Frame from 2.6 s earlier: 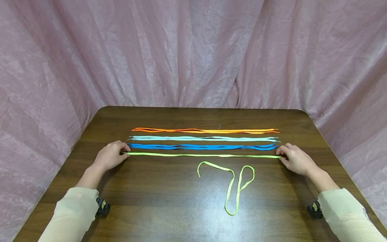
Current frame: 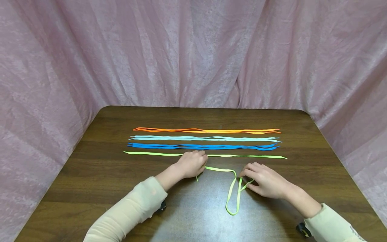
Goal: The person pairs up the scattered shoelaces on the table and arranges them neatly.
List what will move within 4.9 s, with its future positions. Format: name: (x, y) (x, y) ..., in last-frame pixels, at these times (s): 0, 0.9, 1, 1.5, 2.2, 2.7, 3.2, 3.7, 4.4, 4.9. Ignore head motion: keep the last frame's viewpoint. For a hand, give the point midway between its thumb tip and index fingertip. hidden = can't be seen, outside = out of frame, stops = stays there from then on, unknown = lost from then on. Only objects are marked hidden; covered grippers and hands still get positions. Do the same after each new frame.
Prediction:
neon green shoelace: (229, 211) (229, 212) (229, 212) (227, 210) (215, 196) (210, 175) (207, 163) (206, 162) (205, 159) (205, 157)
left hand: (201, 165) (199, 164) (198, 165) (184, 163) (153, 162) (139, 161) (131, 160) (126, 160) (124, 155) (125, 154)
right hand: (241, 180) (246, 182) (246, 181) (251, 167) (269, 160) (276, 162) (280, 163) (281, 163) (282, 159) (282, 158)

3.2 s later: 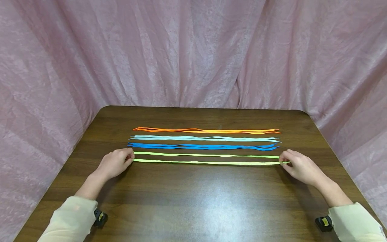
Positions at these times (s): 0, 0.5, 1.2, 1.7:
left hand: (131, 159) (126, 159) (124, 155) (125, 153)

